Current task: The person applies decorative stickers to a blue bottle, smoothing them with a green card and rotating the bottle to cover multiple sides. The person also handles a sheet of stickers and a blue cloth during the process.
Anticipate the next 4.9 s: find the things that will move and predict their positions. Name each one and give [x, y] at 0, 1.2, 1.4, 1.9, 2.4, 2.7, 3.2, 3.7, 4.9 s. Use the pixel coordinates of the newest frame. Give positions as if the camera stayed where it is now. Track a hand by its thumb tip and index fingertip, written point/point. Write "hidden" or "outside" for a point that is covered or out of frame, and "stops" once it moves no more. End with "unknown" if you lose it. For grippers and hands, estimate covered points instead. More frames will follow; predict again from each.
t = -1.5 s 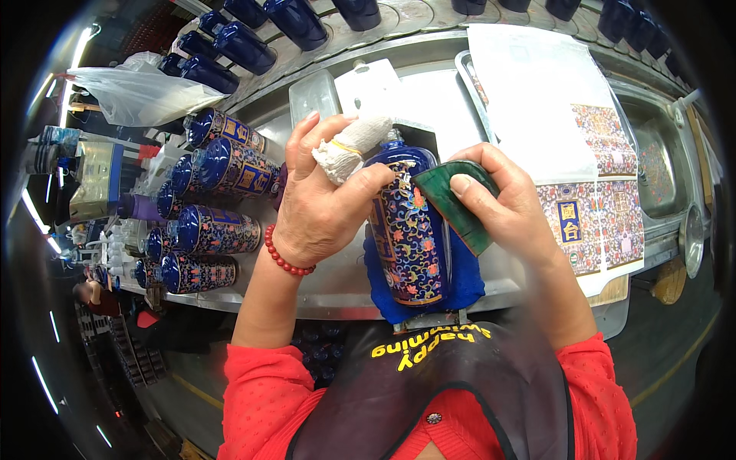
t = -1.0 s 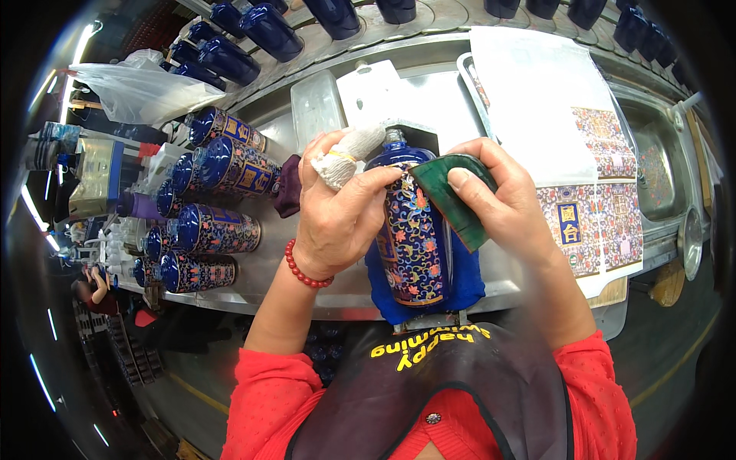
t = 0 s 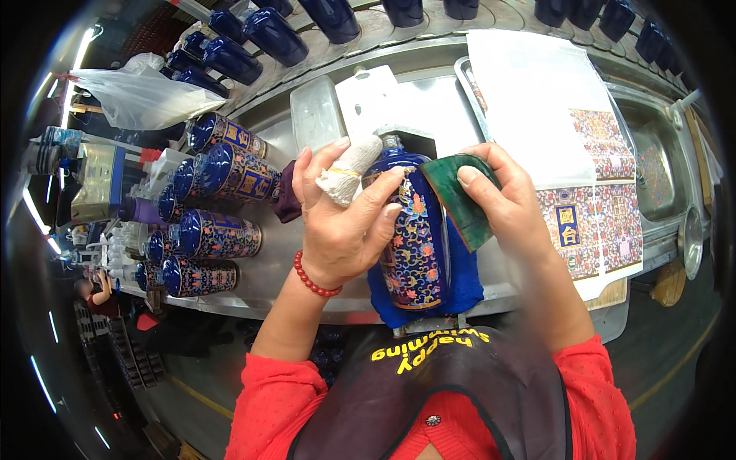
green smoothing card: [462, 198] [468, 183] [468, 183] [450, 208] [452, 208] [449, 209] [474, 194] hidden hidden
left hand: [392, 207]/[399, 174] [384, 218]/[390, 184] [391, 216]/[393, 182] [396, 215]/[396, 178] [396, 222]/[396, 178] [402, 226]/[403, 179] [430, 239]/[403, 168] [410, 232]/[386, 170] [411, 238]/[386, 174]
right hand: [463, 172]/[453, 168] [454, 217]/[437, 181] [458, 211]/[436, 172] [451, 190]/[442, 157] [452, 186]/[442, 158] [449, 187]/[434, 160] [480, 175]/[466, 147] [466, 198]/[433, 158] [459, 225]/[426, 193]

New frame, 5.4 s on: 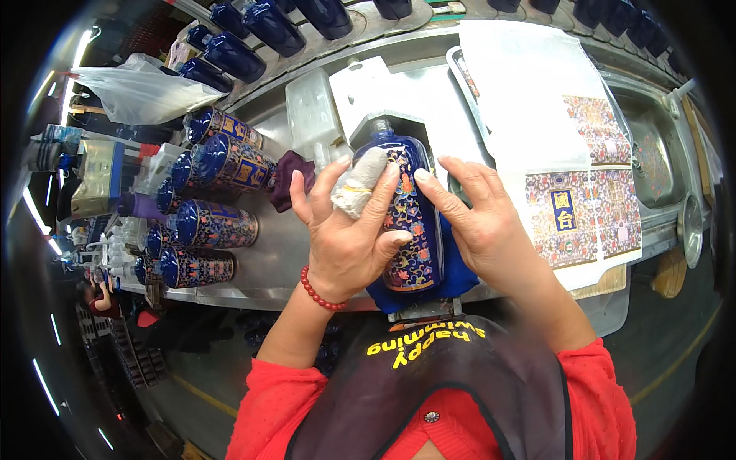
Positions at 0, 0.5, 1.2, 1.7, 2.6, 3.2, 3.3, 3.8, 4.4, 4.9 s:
green smoothing card: [457, 189] [457, 189] [457, 189] [457, 189] hidden hidden hidden hidden [484, 249] [442, 197]
left hand: [415, 236]/[392, 169] [429, 228]/[402, 157] [435, 317]/[420, 251] [420, 305]/[410, 259] [413, 293]/[424, 274] [413, 291]/[415, 264] [414, 291]/[412, 262] [417, 271]/[390, 229] [430, 285]/[378, 223] [439, 281]/[378, 202]
right hand: [456, 216]/[424, 178] [466, 212]/[440, 167] [474, 261]/[453, 223] [464, 285]/[429, 269] [478, 273]/[454, 245] [463, 274]/[446, 243] [451, 280]/[440, 242] [455, 272]/[441, 236] [476, 256]/[474, 220] [429, 177]/[432, 158]

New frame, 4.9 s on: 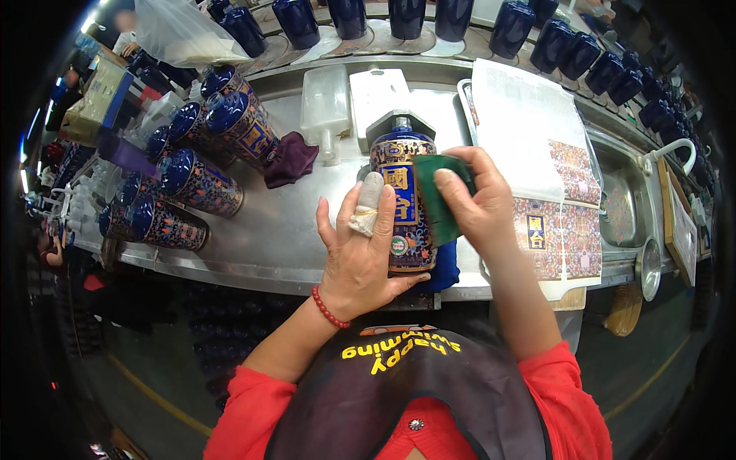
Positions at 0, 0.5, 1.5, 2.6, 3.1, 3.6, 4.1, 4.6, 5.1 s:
green smoothing card: [442, 195] [461, 179] [377, 184] [400, 145] [455, 148] [457, 162] [450, 185] [447, 186] [457, 186]
left hand: [421, 276]/[389, 186] [417, 252]/[406, 161] [425, 266]/[377, 228] [418, 269]/[403, 206] [421, 268]/[394, 206] [417, 276]/[375, 204] [408, 253]/[366, 152] [433, 231]/[414, 139] [434, 283]/[415, 201]
right hand: [438, 173]/[442, 160] [458, 158]/[461, 148] [388, 184]/[391, 170] [405, 138]/[405, 117] [440, 127]/[443, 115] [457, 138]/[459, 125] [449, 163]/[445, 152] [447, 164]/[444, 152] [453, 165]/[450, 151]

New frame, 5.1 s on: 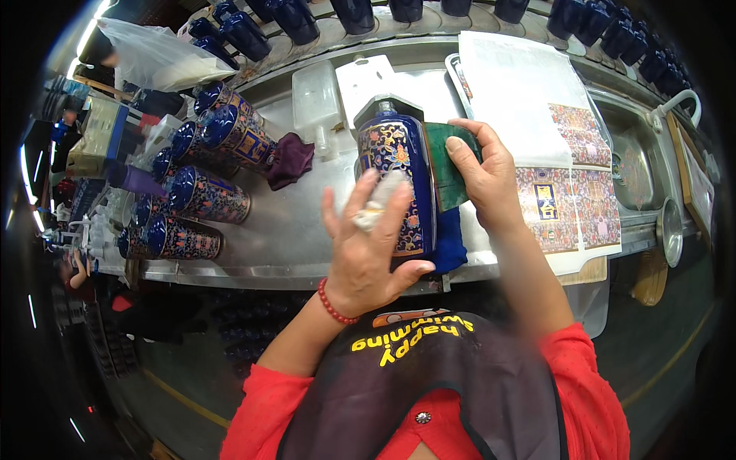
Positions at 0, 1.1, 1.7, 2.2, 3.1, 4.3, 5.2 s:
green smoothing card: [451, 163] [443, 218] [443, 221] [449, 219] [447, 217] [443, 222] [447, 214]
left hand: [436, 266]/[404, 184] [422, 256]/[374, 192] [438, 261]/[390, 181] [438, 264]/[394, 186] [421, 283]/[367, 193] [443, 220]/[400, 130] [421, 252]/[408, 190]
right hand: [443, 142]/[440, 128] [442, 204]/[441, 181] [441, 203]/[442, 182] [446, 202]/[445, 182] [444, 200]/[442, 182] [440, 205]/[439, 185] [448, 195]/[444, 178]

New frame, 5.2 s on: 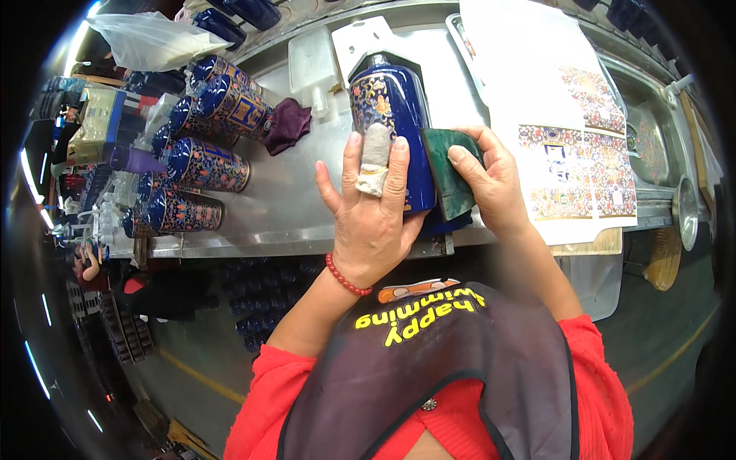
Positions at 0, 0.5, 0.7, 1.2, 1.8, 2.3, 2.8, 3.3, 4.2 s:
blue bottle being decorated: [394, 132] [391, 137] [389, 137] [372, 138] [361, 144] [353, 145] [350, 147] [343, 150] [345, 151]
green smoothing card: [450, 171] [470, 156] [473, 154] [499, 150] hidden hidden hidden hidden hidden
left hand: [423, 212]/[404, 143] [415, 214]/[363, 145] [412, 215]/[352, 146] [390, 213]/[340, 140] [386, 214]/[326, 149] [373, 208]/[311, 151] [371, 216]/[303, 155] [361, 217]/[297, 160] [369, 219]/[301, 163]
right hand: [450, 150]/[445, 134] [474, 138]/[469, 122] [471, 141]/[470, 121] [506, 142]/[492, 116] [613, 119]/[607, 105] [615, 120]/[609, 106] [640, 138]/[637, 136] [640, 160]/[636, 154] [604, 92]/[587, 78]

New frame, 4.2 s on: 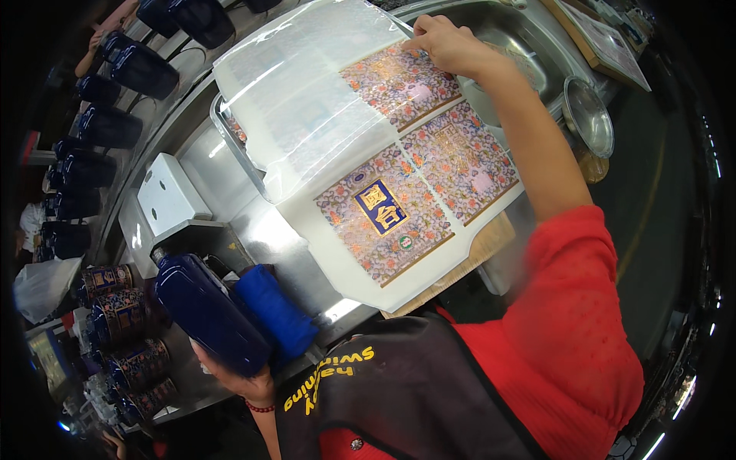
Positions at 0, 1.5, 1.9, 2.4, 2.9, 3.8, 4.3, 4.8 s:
floral decal with pink patch: [400, 84] [388, 71] stops
right hand: [431, 49]/[404, 46] outside [450, 4]/[438, 2] [438, 13]/[417, 12] [462, 61]/[453, 50] [444, 91]/[427, 76] [519, 120]/[513, 97] [515, 134]/[506, 117]

